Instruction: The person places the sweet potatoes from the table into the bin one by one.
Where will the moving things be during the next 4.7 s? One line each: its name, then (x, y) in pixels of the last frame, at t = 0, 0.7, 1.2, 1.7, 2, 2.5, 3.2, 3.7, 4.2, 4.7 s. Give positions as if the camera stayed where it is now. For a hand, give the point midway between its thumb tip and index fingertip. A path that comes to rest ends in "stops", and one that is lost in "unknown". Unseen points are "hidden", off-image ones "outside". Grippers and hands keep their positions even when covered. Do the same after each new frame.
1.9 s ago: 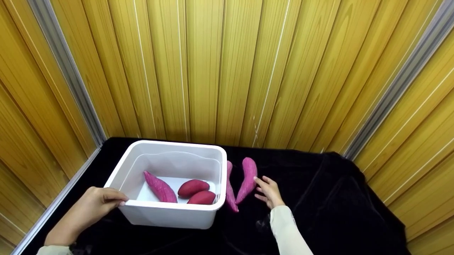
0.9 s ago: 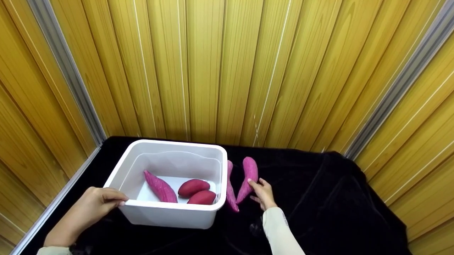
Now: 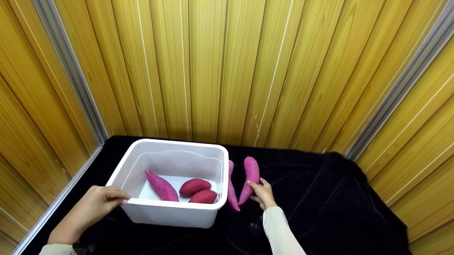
long tapered purple sweet potato: (252, 178) (254, 180) (258, 179) (259, 178) (260, 176) (259, 174) (257, 171) (256, 170) stops
right hand: (258, 183) (260, 184) (264, 182) (266, 180) (267, 179) (267, 176) (264, 172) (263, 171) (263, 169) (261, 166)

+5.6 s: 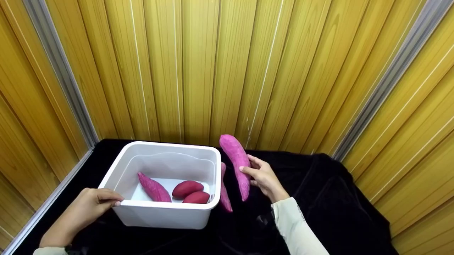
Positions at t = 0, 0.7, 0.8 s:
long tapered purple sweet potato: (240, 164) (232, 161) (231, 160)
right hand: (246, 164) (238, 161) (237, 161)

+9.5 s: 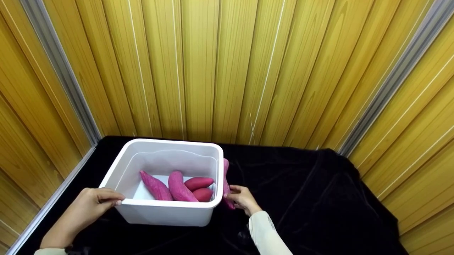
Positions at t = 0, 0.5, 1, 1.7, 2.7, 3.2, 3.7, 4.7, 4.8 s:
long curved purple sweet potato: (226, 185) (226, 185) (226, 185) (226, 183) (231, 176) (232, 173) (234, 168) (233, 159) (232, 158)
right hand: (230, 193) (230, 195) (231, 195) (234, 194) (240, 186) (242, 182) (245, 178) (243, 169) (243, 168)

